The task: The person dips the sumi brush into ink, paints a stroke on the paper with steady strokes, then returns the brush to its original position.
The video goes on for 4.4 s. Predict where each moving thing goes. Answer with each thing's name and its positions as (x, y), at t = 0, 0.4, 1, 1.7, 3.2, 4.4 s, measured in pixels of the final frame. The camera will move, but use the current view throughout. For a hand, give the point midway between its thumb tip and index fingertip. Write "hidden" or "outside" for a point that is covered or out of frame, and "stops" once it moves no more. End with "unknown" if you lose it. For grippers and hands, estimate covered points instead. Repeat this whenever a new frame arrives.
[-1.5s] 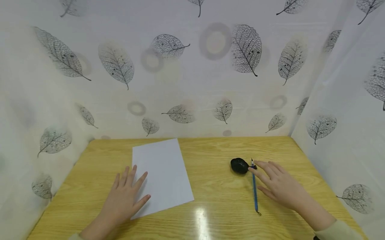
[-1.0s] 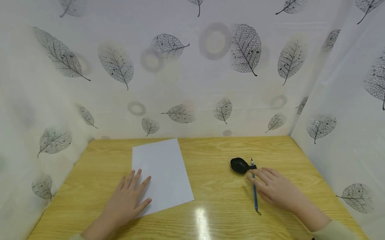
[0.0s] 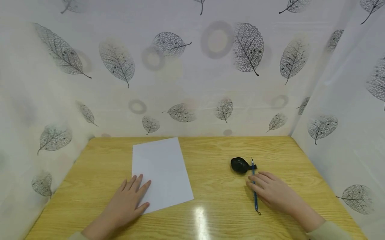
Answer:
white sheet of paper: (161, 175) (163, 174) (168, 175) (176, 176) (190, 177) (195, 177)
blue sumi brush: (254, 185) (254, 185) (253, 185) (252, 185) (252, 177) (253, 166)
left hand: (150, 193) (151, 193) (157, 193) (164, 194) (177, 195) (182, 195)
right hand: (250, 189) (250, 189) (250, 188) (251, 188) (252, 180) (254, 164)

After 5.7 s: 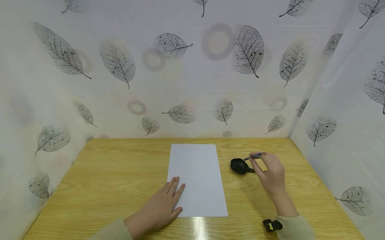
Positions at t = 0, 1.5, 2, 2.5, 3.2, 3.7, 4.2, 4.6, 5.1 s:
blue sumi brush: (253, 157) (262, 160) (261, 159) (262, 159) (270, 159) (274, 159) (276, 159) (275, 160) (278, 157)
right hand: (250, 157) (261, 158) (261, 158) (262, 159) (270, 159) (273, 159) (275, 159) (274, 158) (278, 156)

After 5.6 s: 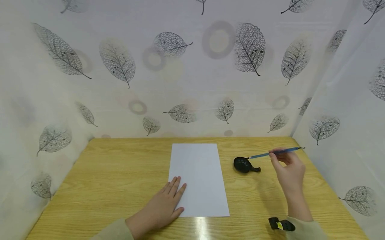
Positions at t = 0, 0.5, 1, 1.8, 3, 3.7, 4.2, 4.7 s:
blue sumi brush: (274, 153) (266, 150) (252, 148) (235, 149) (213, 153) (206, 154) (202, 155) (201, 158)
right hand: (272, 152) (264, 149) (251, 147) (233, 149) (211, 152) (204, 153) (200, 155) (200, 157)

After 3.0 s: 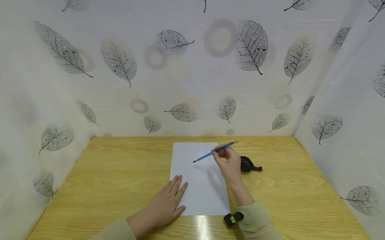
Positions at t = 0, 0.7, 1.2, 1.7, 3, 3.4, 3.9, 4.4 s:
blue sumi brush: (214, 152) (207, 153) (203, 154) (202, 157) (204, 158) (203, 158) (206, 157) (211, 156)
right hand: (213, 151) (206, 152) (202, 154) (201, 156) (202, 158) (202, 158) (204, 158) (209, 157)

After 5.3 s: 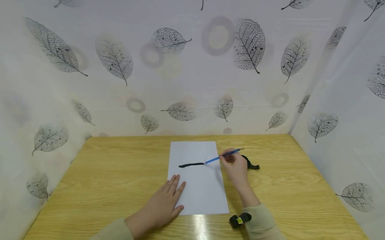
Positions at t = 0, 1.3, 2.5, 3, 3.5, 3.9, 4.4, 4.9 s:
blue sumi brush: (222, 156) (229, 156) (232, 155) (236, 153) (241, 152) (243, 151) (249, 150) (256, 150)
right hand: (220, 156) (227, 157) (231, 154) (235, 152) (240, 151) (241, 151) (246, 150) (253, 150)

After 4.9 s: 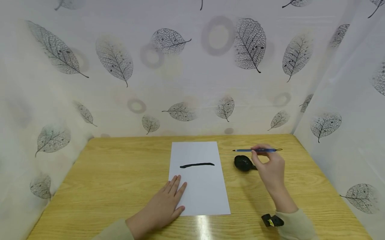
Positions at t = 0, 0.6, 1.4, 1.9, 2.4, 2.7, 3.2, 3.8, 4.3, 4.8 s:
blue sumi brush: (257, 150) (264, 153) (264, 158) (264, 161) (260, 164) (258, 165) (257, 168) (254, 173) (253, 178) (253, 180)
right hand: (254, 150) (260, 152) (262, 157) (261, 159) (257, 163) (255, 165) (255, 168) (252, 175) (252, 181) (252, 184)

